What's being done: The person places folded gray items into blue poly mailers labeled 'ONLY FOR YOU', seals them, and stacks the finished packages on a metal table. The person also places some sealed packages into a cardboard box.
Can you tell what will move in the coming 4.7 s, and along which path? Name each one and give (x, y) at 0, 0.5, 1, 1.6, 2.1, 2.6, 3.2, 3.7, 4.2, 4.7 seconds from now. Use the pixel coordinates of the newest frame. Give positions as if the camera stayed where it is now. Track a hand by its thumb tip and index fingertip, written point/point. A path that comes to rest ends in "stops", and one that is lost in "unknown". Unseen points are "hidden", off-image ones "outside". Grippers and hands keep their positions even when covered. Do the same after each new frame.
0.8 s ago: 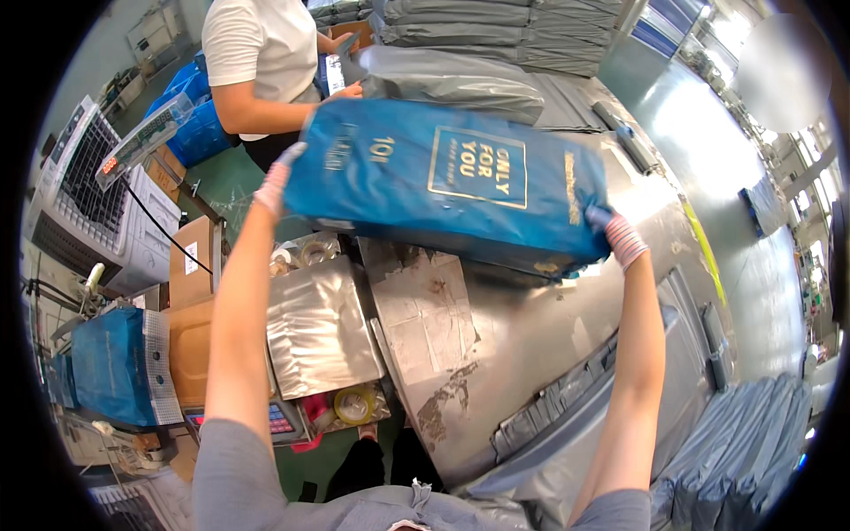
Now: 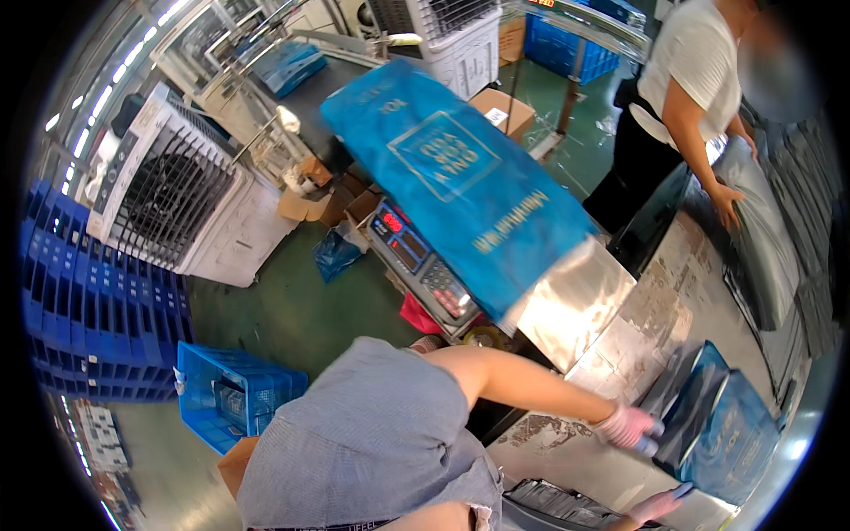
blue 'ONLY FOR YOU' package: (458, 186) (458, 186) (458, 186) (466, 192) (485, 232) (519, 299) (652, 474) (635, 484) stops
left hand: (648, 456)/(658, 435) (347, 106)/(343, 95) (363, 110)/(363, 101) (410, 125)/(395, 102) (357, 173)/(376, 181) (349, 307)/(351, 231) (573, 448)/(614, 418) (478, 530)/outside (482, 476)/(499, 466) (466, 464)/(457, 457)
right hand: (692, 481)/(697, 481) (620, 337)/(644, 327) (605, 418)/(629, 414) (584, 428)/(606, 425) (615, 334)/(622, 335) (524, 360)/(530, 332) outside outside outside (258, 480)/(272, 498)

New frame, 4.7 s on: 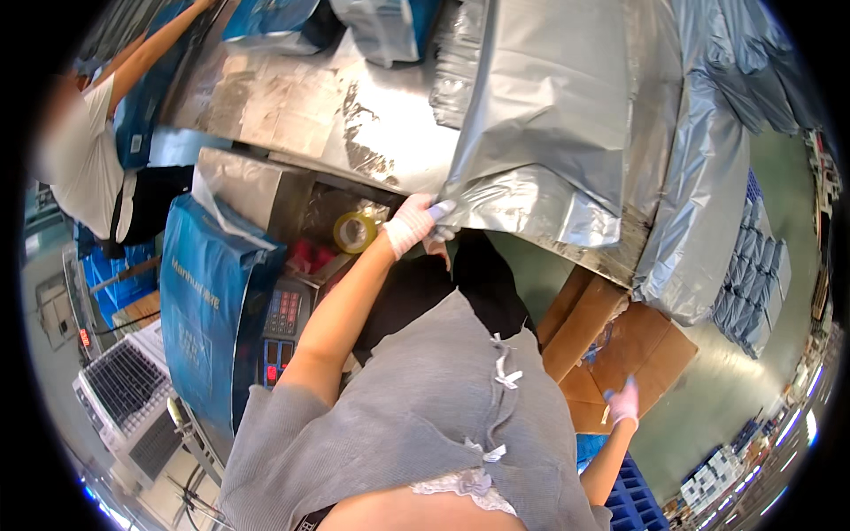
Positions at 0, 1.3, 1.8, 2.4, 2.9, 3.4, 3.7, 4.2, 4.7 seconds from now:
blue 'ONLY FOR YOU' package: (392, 20) (392, 20) (392, 20) (392, 20) (392, 20) outside outside outside outside
filled gray poly mailer: (545, 113) (559, 40) (538, 45) (697, 168) (714, 216) (731, 183) stops
left hand: (452, 204)/(454, 214) (463, 99)/(463, 90) (448, 86)/(449, 76) (591, 169)/(605, 176) (709, 254)/(686, 218) outside outside outside unknown
right hand: (613, 390)/(631, 367) (636, 149)/(634, 144) (602, 91)/(607, 98) (716, 297)/(731, 315) (720, 317)/(716, 319) (707, 118)/(709, 107) (594, 6)/outside (475, 19)/(471, 36) outside

